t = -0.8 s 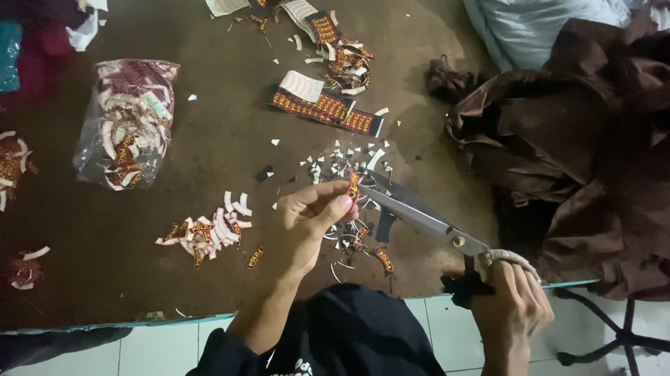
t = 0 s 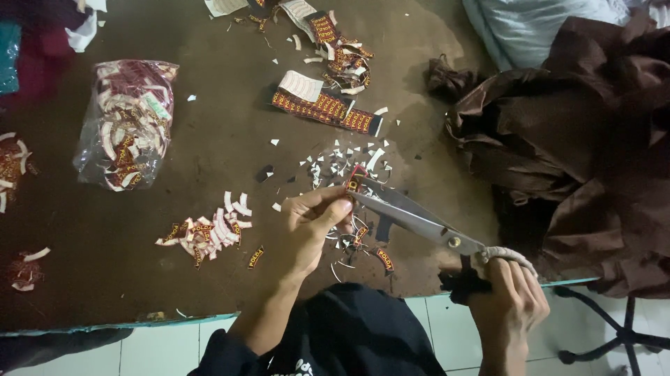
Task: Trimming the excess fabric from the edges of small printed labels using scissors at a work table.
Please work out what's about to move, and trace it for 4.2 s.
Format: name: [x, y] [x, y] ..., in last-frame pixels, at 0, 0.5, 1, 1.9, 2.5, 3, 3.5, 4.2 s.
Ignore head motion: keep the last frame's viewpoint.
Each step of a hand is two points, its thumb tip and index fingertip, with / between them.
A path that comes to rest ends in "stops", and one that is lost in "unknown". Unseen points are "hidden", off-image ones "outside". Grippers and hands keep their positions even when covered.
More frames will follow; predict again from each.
large metal scissors: [448, 239] [439, 239] [435, 240] [463, 237] [455, 240] [469, 233] [450, 235] [472, 233]
curved red-edged POLDA label: [354, 186] [352, 193] [358, 202] [364, 189] [375, 198] [380, 190] [377, 190] [366, 175]
left hand: [347, 205]/[356, 190] [346, 209]/[357, 197] [349, 217]/[355, 201] [357, 208]/[361, 189] [368, 220]/[349, 151] [368, 209]/[348, 149] [363, 209]/[340, 145] [351, 198]/[335, 152]
right hand: [497, 268]/[486, 270] [479, 268]/[476, 285] [477, 274]/[475, 271] [516, 264]/[504, 278] [514, 268]/[503, 275] [500, 279]/[503, 266] [509, 288]/[494, 284] [471, 256]/[515, 270]

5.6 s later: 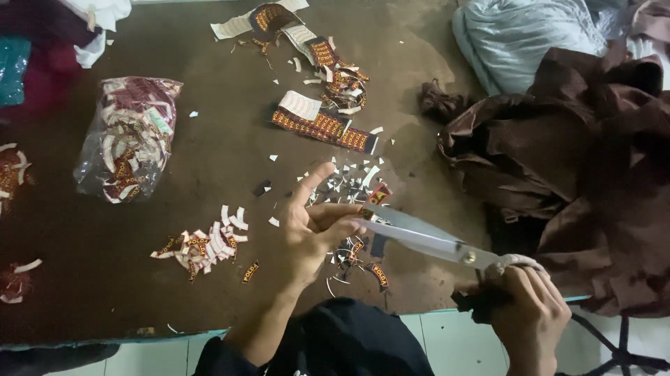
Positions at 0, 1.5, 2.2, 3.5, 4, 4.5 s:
large metal scissors: [463, 254] [452, 266] [467, 266] [537, 239] [488, 213] [490, 210]
curved red-edged POLDA label: [373, 204] [361, 209] [363, 203] [398, 224] [426, 262] [424, 255]
left hand: [355, 222]/[331, 167] [341, 229]/[300, 150] [337, 218]/[300, 145] [372, 241]/[350, 171] [408, 276]/[412, 226] [404, 244]/[409, 243]
right hand: [523, 286]/[502, 283] [491, 294]/[506, 308] [474, 293]/[517, 306] [488, 275]/[487, 272] [433, 257]/[437, 267] [438, 255]/[443, 270]

